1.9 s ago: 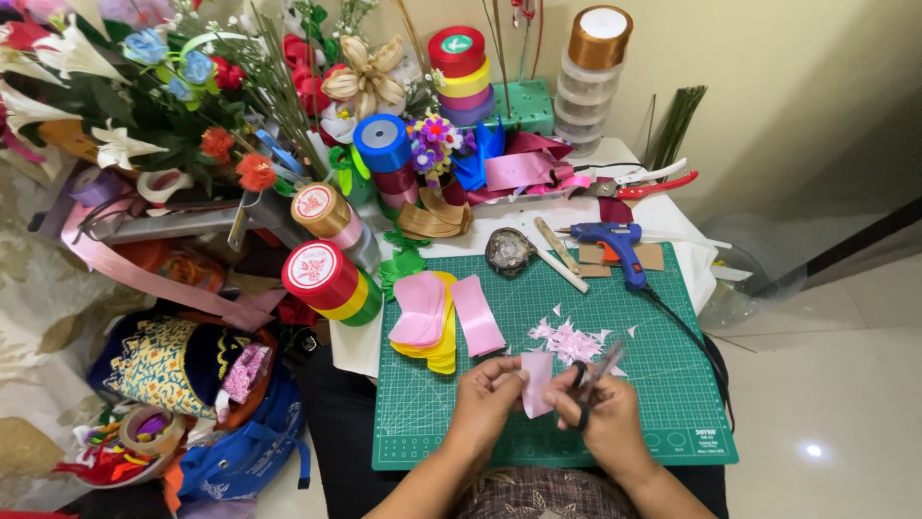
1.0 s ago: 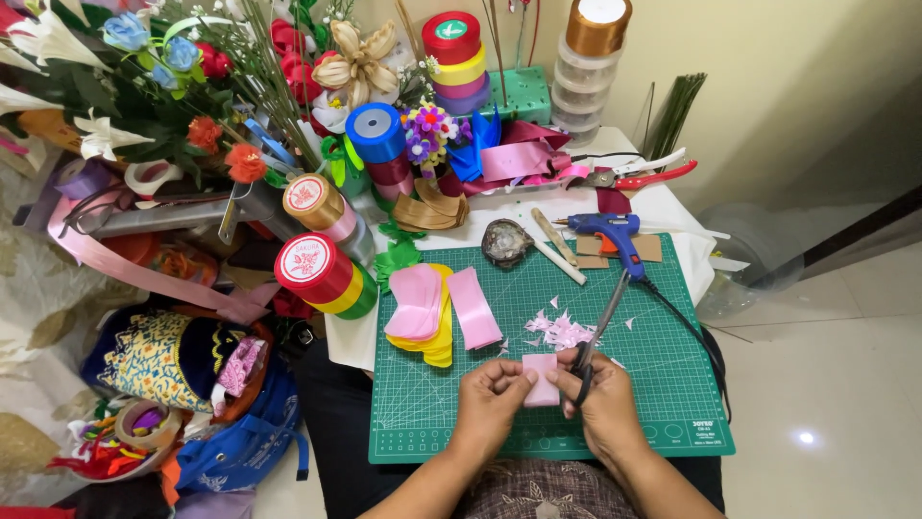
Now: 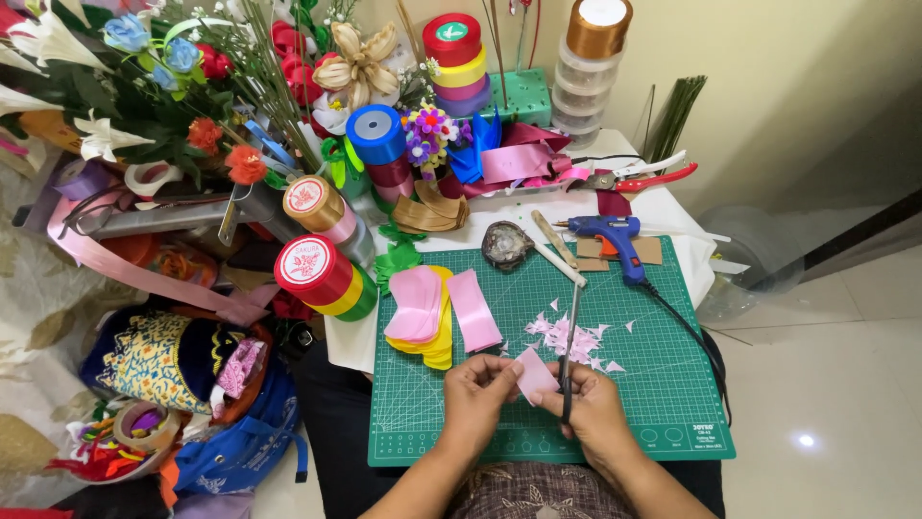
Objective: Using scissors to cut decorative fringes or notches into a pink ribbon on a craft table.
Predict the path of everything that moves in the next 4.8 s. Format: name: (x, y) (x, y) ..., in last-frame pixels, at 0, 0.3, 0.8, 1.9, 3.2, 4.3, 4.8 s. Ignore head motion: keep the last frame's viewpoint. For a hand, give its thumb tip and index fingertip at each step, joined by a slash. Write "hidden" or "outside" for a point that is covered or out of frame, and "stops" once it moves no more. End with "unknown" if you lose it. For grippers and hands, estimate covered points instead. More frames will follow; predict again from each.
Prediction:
black-handled scissors: (568, 358) (567, 356) (578, 353) (568, 364) (531, 398) (566, 364) (562, 358)
pink satin ribbon piece: (534, 376) (534, 374) (535, 365) (523, 366) (519, 359) (526, 371) (527, 373)
left hand: (519, 366)/(518, 369) (517, 364)/(516, 367) (541, 393)/(525, 367) (535, 381)/(529, 377) (538, 371)/(534, 372) (536, 382)/(532, 386) (531, 376)/(528, 370)
right hand: (532, 394)/(542, 374) (534, 389)/(541, 379) (543, 382)/(551, 377) (543, 381)/(553, 366) (560, 398)/(541, 376) (536, 389)/(545, 376) (531, 390)/(541, 384)

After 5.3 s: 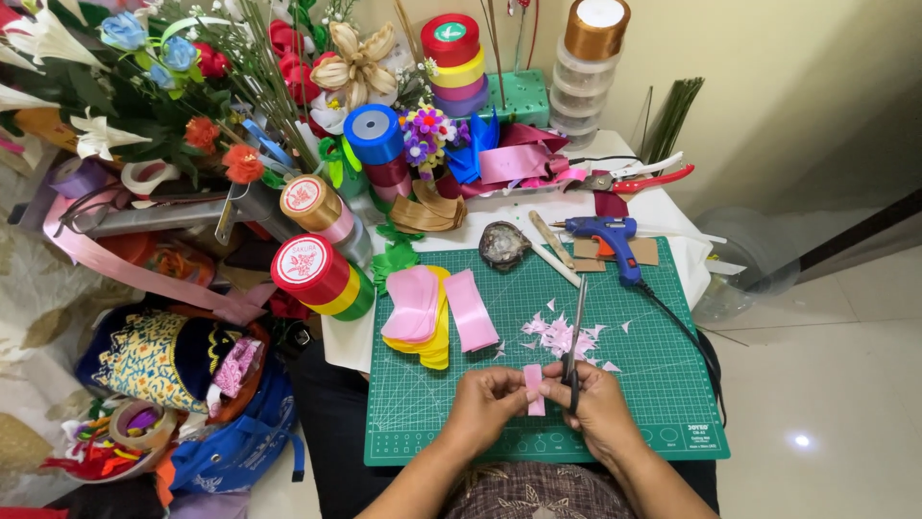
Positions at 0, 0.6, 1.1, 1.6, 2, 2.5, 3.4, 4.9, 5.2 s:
black-handled scissors: (572, 353) (581, 352) (596, 351) (582, 355) (572, 349) (557, 394) (556, 391) (556, 398) (562, 406)
pink satin ribbon piece: (534, 389) (541, 396) (544, 406) (545, 408) (530, 396) (534, 358) (532, 359) (523, 379) (522, 383)
left hand: (540, 391)/(539, 389) (544, 399)/(548, 374) (542, 412)/(536, 355) (541, 409)/(527, 349) (538, 386)/(504, 325) (536, 345)/(492, 299) (534, 350)/(491, 301) (532, 354)/(499, 296) (533, 360)/(505, 295)
right hand: (541, 383)/(545, 376) (542, 379)/(551, 371) (558, 386)/(550, 366) (549, 390)/(551, 376) (540, 377)/(546, 371) (542, 421)/(540, 424) (540, 418)/(551, 435) (544, 427)/(563, 443) (548, 435)/(574, 448)

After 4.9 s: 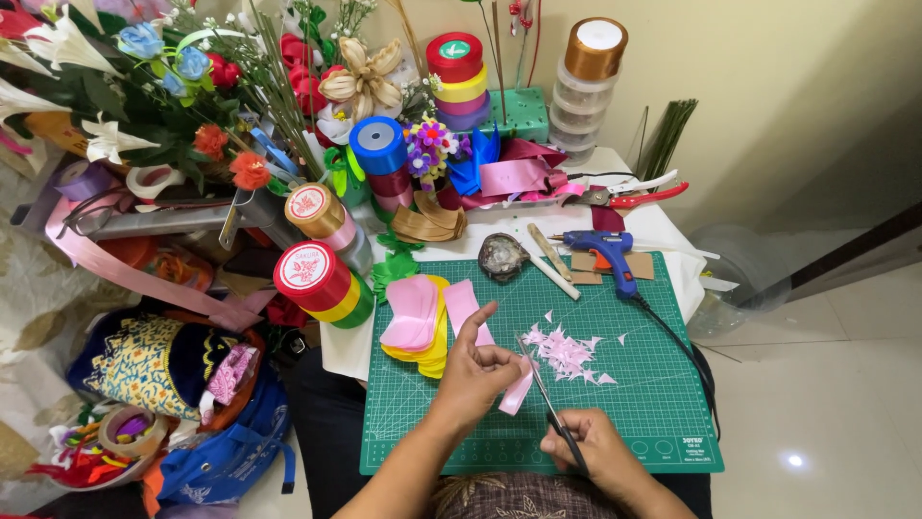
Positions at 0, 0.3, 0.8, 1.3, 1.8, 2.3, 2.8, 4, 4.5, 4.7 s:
black-handled scissors: (549, 407) (555, 415) (562, 414) (572, 401) (581, 365) (581, 370) (570, 374) (569, 375) (571, 375) (583, 379)
pink satin ribbon piece: (517, 386) (516, 390) (523, 390) (531, 384) (535, 383) (528, 384) (463, 365) (407, 310) stops
left hand: (526, 362)/(495, 305) (527, 368)/(501, 304) (537, 373)/(516, 303) (538, 363)/(512, 302) (531, 360)/(523, 322) (519, 378)/(513, 321) (438, 348)/(434, 306) (471, 358)/(469, 318) (474, 363)/(481, 310) (461, 346)/(466, 305)
right hand: (537, 436)/(556, 452) (541, 444)/(566, 457) (550, 445)/(571, 463) (555, 429)/(562, 445) (540, 395)/(545, 391) (541, 401)/(546, 394) (539, 405)/(543, 403) (538, 410)/(542, 405) (540, 411)/(544, 407) (549, 405)/(554, 388)

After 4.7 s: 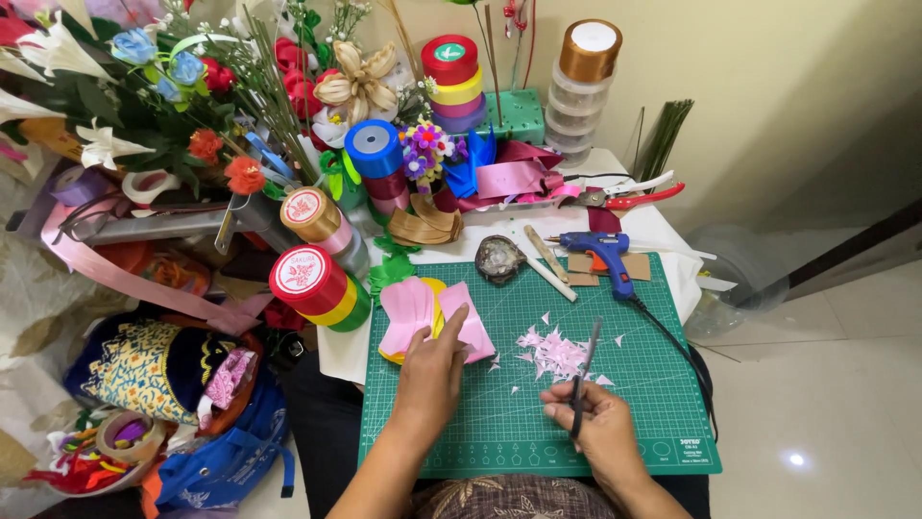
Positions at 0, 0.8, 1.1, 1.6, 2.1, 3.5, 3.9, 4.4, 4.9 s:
black-handled scissors: (582, 382) (580, 366) (579, 370) (576, 366) (591, 363) (611, 366) (606, 370) (572, 373) (567, 370)
pink satin ribbon piece: (465, 320) (526, 374) (529, 383) (525, 389) (529, 389) (525, 387) (532, 394) (511, 408) (507, 404)
left hand: (458, 351)/(464, 309) (527, 388)/(526, 374) (520, 388)/(518, 375) (512, 382)/(508, 378) (517, 388)/(493, 347) (508, 385)/(493, 344) (516, 388)/(500, 345) (519, 394)/(507, 344) (516, 389)/(498, 339)
right hand: (547, 409)/(552, 392) (537, 394)/(544, 369) (535, 401)/(544, 377) (532, 402)/(541, 382) (547, 391)/(553, 376) (562, 381)/(575, 372) (555, 384)/(567, 379) (530, 399)/(540, 389) (528, 404)/(534, 392)

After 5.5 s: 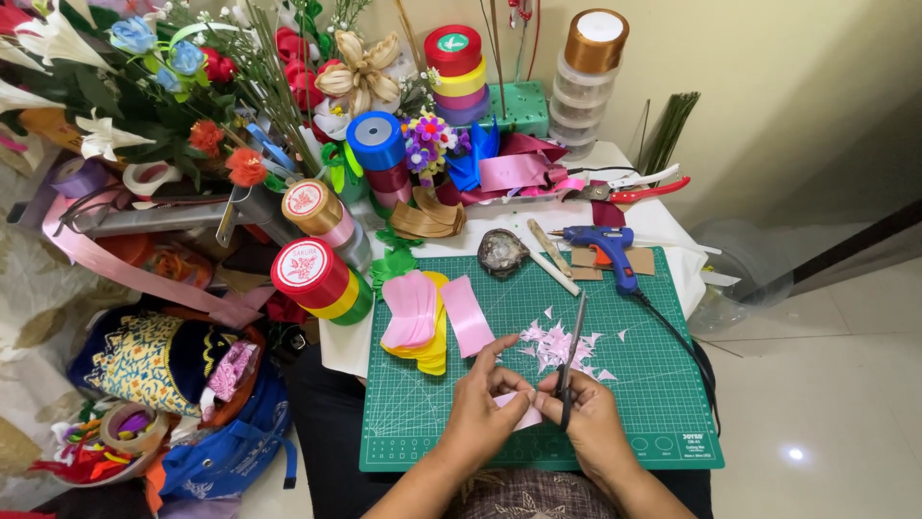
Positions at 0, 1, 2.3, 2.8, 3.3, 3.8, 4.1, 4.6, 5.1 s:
black-handled scissors: (569, 363) (564, 412) (580, 370) (611, 362) (611, 361) (599, 358) (581, 367) (590, 365) (554, 410)
pink satin ribbon piece: (519, 409) (512, 411) (525, 407) (535, 376) (533, 378) (532, 385) (540, 400) (543, 386) (534, 381)
left hand: (530, 392)/(518, 336) (528, 396)/(509, 339) (536, 404)/(523, 343) (533, 396)/(520, 370) (519, 374)/(510, 378) (520, 376)/(506, 372) (533, 389)/(521, 356) (542, 379)/(545, 383) (536, 369)/(533, 380)
right hand: (535, 397)/(541, 389) (530, 409)/(538, 399) (539, 400)/(548, 382) (558, 383)/(572, 373) (556, 386)/(570, 373) (552, 391)/(562, 372) (542, 397)/(550, 385) (553, 392)/(559, 382) (545, 445)/(545, 450)

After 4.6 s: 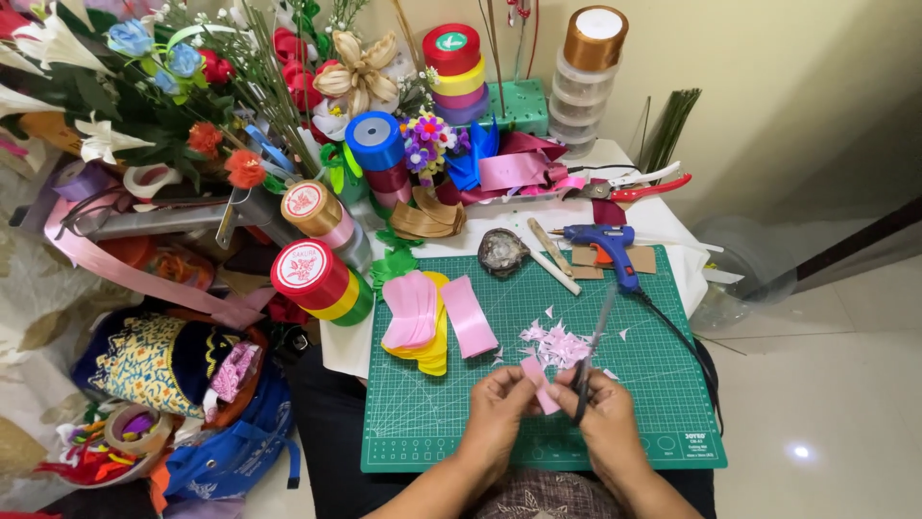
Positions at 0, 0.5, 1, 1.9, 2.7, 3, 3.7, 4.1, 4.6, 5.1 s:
black-handled scissors: (588, 363) (552, 409) (551, 409) (548, 409) (551, 412) (553, 414) (561, 415) (566, 416) stops
pink satin ribbon piece: (540, 385) (531, 380) (529, 380) (524, 380) (519, 391) (519, 391) (521, 400) stops
left hand: (539, 378)/(543, 381) (533, 367)/(530, 379) (532, 367)/(527, 380) (523, 359)/(520, 373) (526, 365)/(522, 380) (524, 363)/(523, 373) (533, 371)/(524, 387) stops
right hand: (551, 390)/(557, 380) (542, 443)/(543, 448) (539, 438)/(551, 459) (535, 441)/(548, 456) (539, 446)/(558, 455) (539, 444)/(556, 457) (549, 447)/(572, 459) (553, 447)/(586, 461) stops

